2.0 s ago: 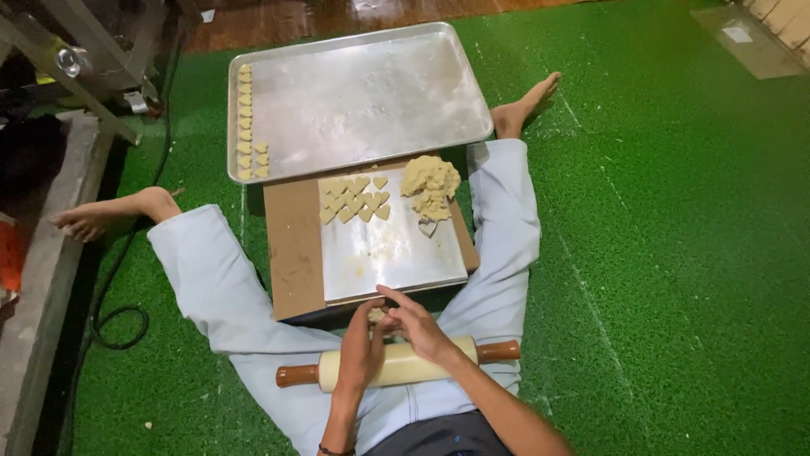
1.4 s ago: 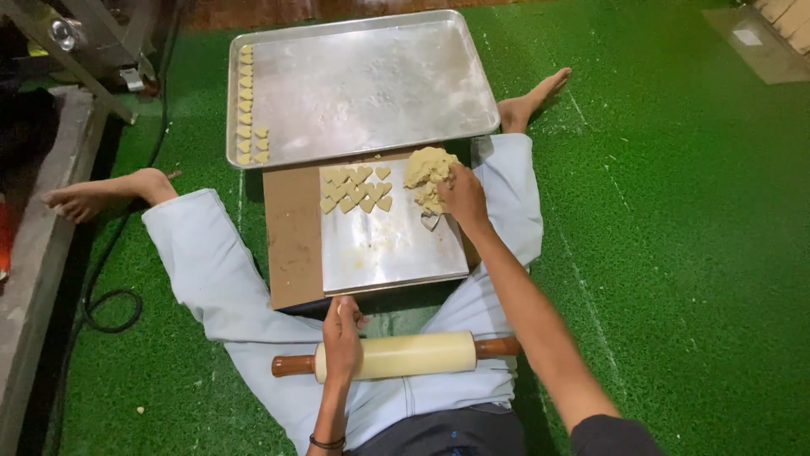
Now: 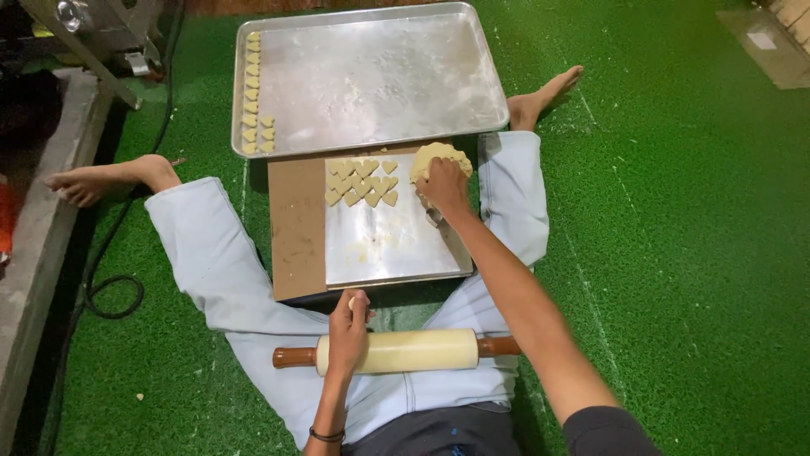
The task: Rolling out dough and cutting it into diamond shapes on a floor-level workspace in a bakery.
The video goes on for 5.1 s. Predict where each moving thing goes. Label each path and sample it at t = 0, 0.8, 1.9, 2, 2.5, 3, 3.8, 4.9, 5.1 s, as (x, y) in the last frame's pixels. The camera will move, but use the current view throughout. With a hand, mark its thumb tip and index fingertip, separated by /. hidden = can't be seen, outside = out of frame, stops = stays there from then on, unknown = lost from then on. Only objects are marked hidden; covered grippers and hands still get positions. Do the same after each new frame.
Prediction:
small piece of pale yellow dough: (353, 303) (352, 296) (376, 295) (380, 296) (393, 297) (379, 302) (390, 307) (393, 296) (393, 298)
left hand: (360, 294)/(371, 306) (349, 295)/(369, 296) (378, 305)/(382, 289) (378, 306)/(383, 289) (386, 313)/(394, 285) (379, 309)/(385, 297) (384, 316)/(395, 298) (382, 305)/(390, 295) (384, 308)/(391, 301)
right hand: (424, 178)/(434, 175) (427, 180)/(432, 181) (388, 304)/(386, 290) (389, 304)/(383, 288) (399, 298)/(390, 295) (386, 308)/(377, 310) (396, 300)/(397, 322) (399, 297)/(397, 314) (400, 298)/(394, 314)

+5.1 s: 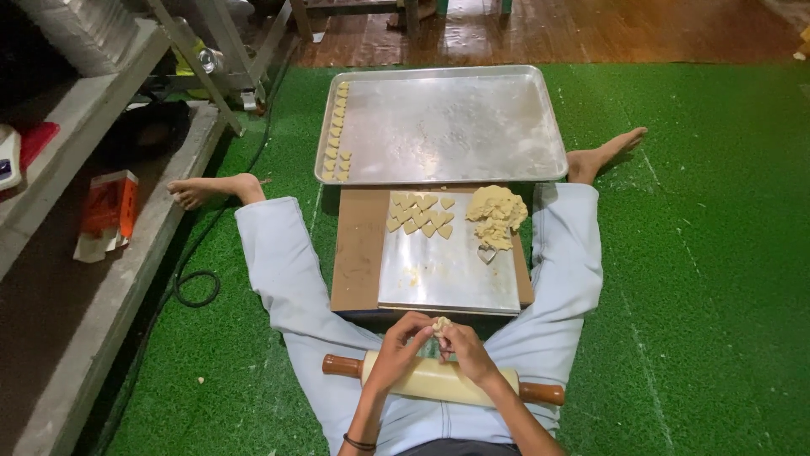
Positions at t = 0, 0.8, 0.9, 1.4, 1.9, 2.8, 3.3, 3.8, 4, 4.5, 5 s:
small piece of pale yellow dough: (440, 326) (431, 325) (431, 325) (439, 328) (437, 332) (426, 325) (430, 321) (439, 324) (434, 327) (432, 332) (423, 329)
left hand: (431, 332)/(439, 327) (426, 327)/(424, 330) (427, 328)/(424, 331) (430, 335)/(437, 326) (428, 338)/(442, 317) (428, 333)/(423, 321) (426, 330)/(425, 317) (429, 336)/(432, 324) (432, 342)/(428, 325) (434, 341)/(437, 321) (430, 333)/(426, 333)
right hand: (447, 328)/(438, 342) (444, 333)/(436, 351) (443, 333)/(436, 352) (446, 333)/(435, 346) (448, 334)/(442, 351) (435, 336)/(430, 316) (440, 333)/(437, 322) (448, 329)/(441, 319) (446, 333)/(439, 317) (446, 330)/(437, 319) (434, 341)/(428, 325)

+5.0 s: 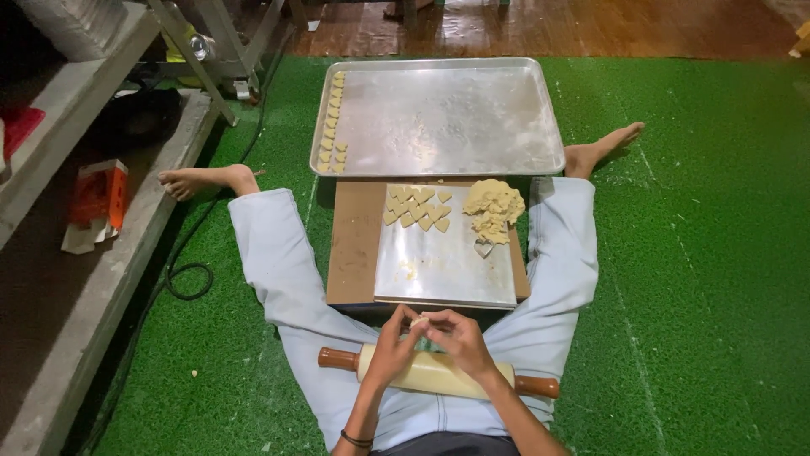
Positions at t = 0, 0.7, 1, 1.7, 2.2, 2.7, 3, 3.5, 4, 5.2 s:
right hand: (429, 335)/(423, 319) (435, 326)/(429, 319) (433, 328)/(425, 312) (437, 324)/(430, 311) (431, 330)/(427, 315) (426, 327)/(428, 309) (431, 324)/(430, 314) (431, 321)/(429, 312) (430, 320)/(429, 311) (437, 320)/(433, 314)

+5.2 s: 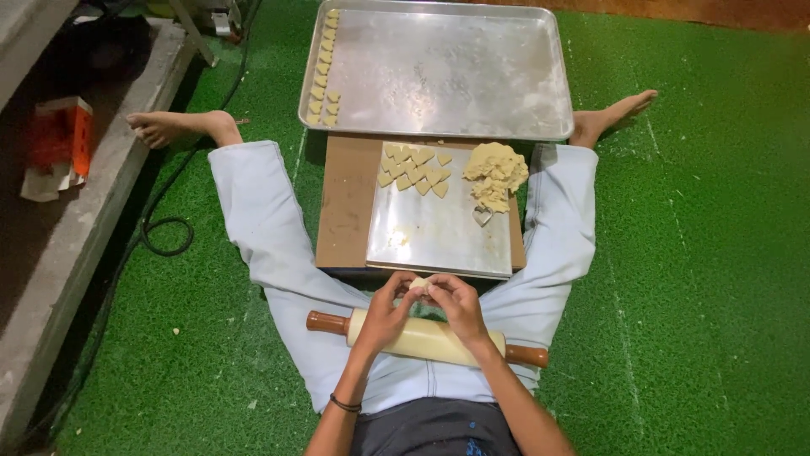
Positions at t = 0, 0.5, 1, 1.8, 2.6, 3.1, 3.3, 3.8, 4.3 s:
right hand: (430, 288)/(426, 281) (430, 287)/(426, 280) (430, 289)/(426, 281) (431, 289)/(427, 281) (428, 294)/(430, 278) (422, 297)/(429, 268) (419, 300)/(422, 279) (423, 290)/(423, 282) (424, 295)/(424, 273)

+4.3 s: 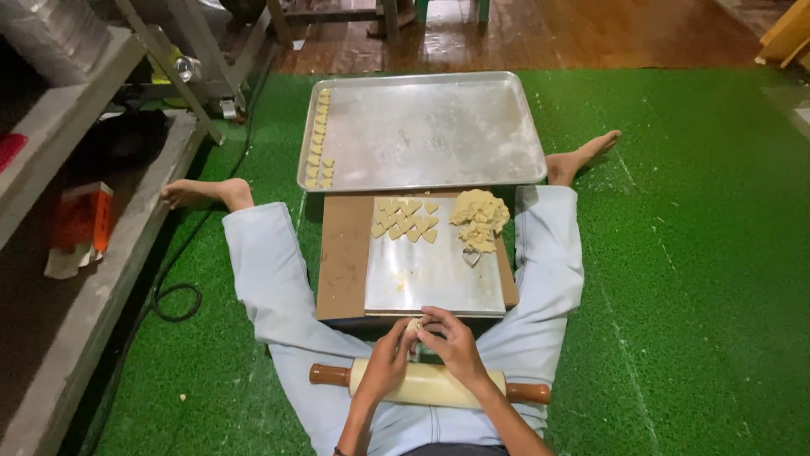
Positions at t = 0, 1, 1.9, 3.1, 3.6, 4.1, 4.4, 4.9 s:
left hand: (414, 335)/(422, 323) (416, 341)/(422, 334) (414, 333)/(411, 337) (416, 335)/(413, 316) (413, 336)/(409, 311) (418, 339)/(416, 320) (419, 339)/(416, 324) (415, 334)/(412, 327)
right hand: (422, 338)/(421, 316) (429, 332)/(423, 326) (415, 346)/(411, 336) (421, 341)/(417, 328) (422, 339)/(419, 334) (426, 334)/(421, 320) (425, 336)/(424, 330) (421, 338)/(419, 329)

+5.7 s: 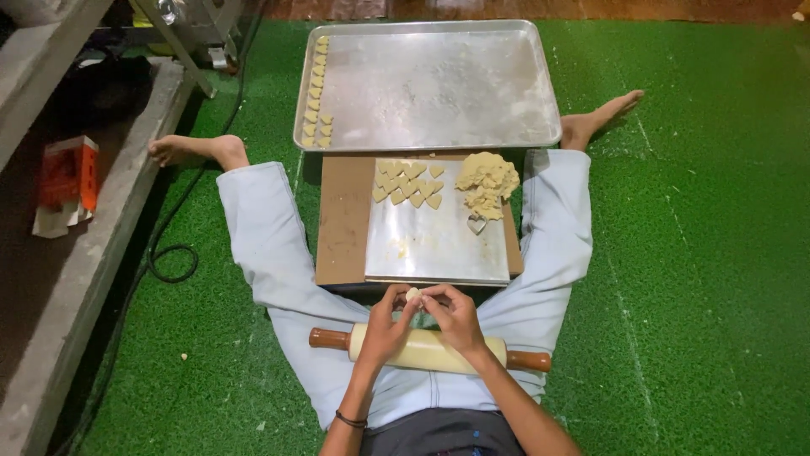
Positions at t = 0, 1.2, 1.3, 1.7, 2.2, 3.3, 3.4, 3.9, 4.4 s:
left hand: (418, 301)/(416, 292) (416, 302)/(414, 288) (418, 304)/(415, 286) (417, 304)/(418, 289) (420, 306)/(420, 290) (415, 302)/(415, 296) (416, 303)/(414, 300) (413, 302)/(411, 311) (412, 297)/(411, 317)

